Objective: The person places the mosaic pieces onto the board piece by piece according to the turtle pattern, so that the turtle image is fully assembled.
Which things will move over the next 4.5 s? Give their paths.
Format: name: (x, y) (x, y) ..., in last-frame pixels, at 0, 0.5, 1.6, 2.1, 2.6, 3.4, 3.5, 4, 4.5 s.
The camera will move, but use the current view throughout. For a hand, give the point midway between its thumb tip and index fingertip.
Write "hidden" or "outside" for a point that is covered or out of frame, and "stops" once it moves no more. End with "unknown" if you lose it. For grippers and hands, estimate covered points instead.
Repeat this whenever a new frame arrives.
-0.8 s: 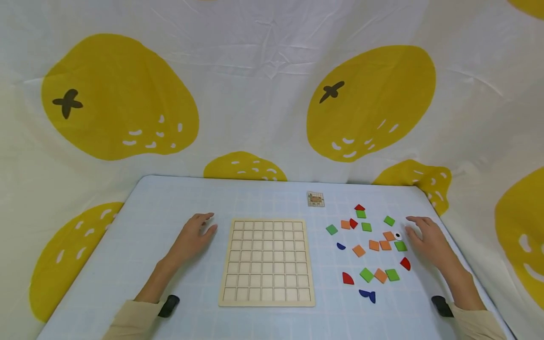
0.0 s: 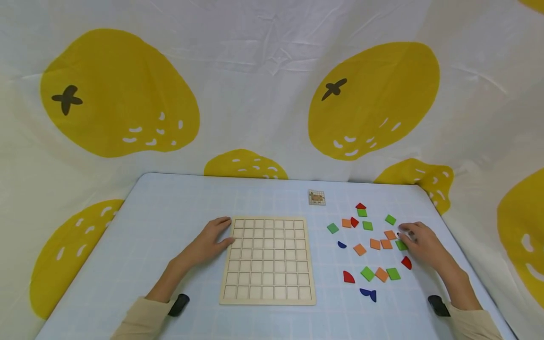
white eye tile: (399, 234) (398, 233) (389, 230) (377, 222) (355, 217) (323, 216) (320, 216) (300, 215) (278, 216)
right hand: (401, 236) (399, 239) (390, 231) (378, 221) (358, 217) (324, 215) (320, 215) (300, 215) (277, 214)

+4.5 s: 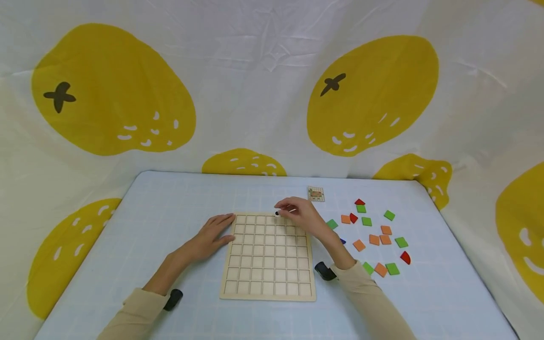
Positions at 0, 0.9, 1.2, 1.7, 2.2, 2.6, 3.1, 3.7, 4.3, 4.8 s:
white eye tile: (277, 213) (247, 219) (244, 224) (238, 229) stops
right hand: (276, 212) (244, 217) (240, 222) (235, 227) (235, 228) (236, 229) (236, 229) (260, 222) (286, 218) (312, 219)

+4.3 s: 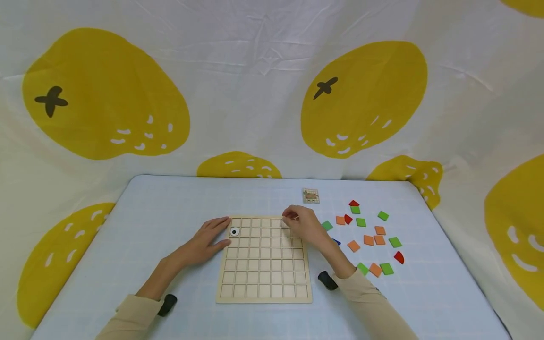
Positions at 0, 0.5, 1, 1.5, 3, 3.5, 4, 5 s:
darker green square tile: (327, 226) (328, 225) (328, 225) (325, 225) (273, 223) (253, 230) (240, 237) (232, 242)
right hand: (282, 220) (307, 220) (323, 227) (322, 226) (271, 224) (251, 229) (238, 236) (231, 241)

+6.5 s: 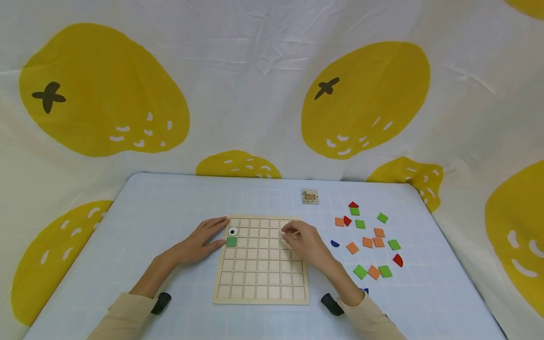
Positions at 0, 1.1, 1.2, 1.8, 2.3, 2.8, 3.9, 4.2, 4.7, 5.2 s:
red quarter-circle tile: (341, 276) (341, 276) (341, 276) (340, 274) (337, 274) (326, 259) (288, 237) (278, 232) (264, 227) (252, 226)
right hand: (281, 237) (324, 254) (327, 258) (336, 276) (332, 277) (321, 264) (285, 241) (275, 235) (261, 229) (249, 227)

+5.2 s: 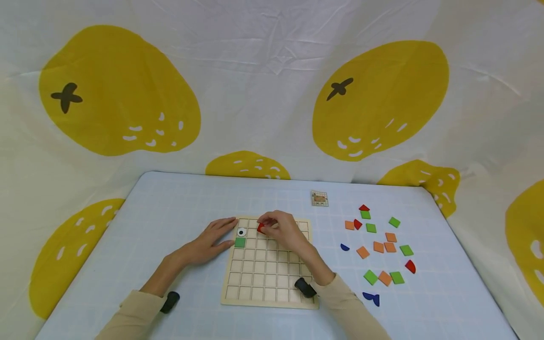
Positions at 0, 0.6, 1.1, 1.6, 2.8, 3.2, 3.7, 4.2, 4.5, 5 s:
red quarter-circle tile: (261, 228) (253, 231) stops
right hand: (258, 228) (250, 230) (247, 232) (249, 232) (293, 235) (313, 239) (337, 246) (354, 262) (363, 271) (366, 277)

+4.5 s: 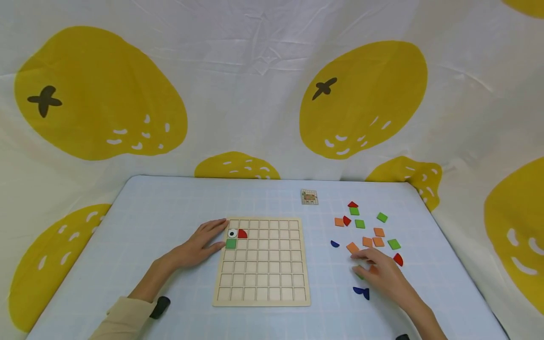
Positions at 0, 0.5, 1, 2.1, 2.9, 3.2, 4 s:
light green square tile: (360, 271) (360, 270) (347, 263) (305, 245) (271, 237) (259, 240) (244, 243)
right hand: (352, 267) (356, 273) (345, 264) (306, 244) (270, 238) (259, 239) (243, 243)

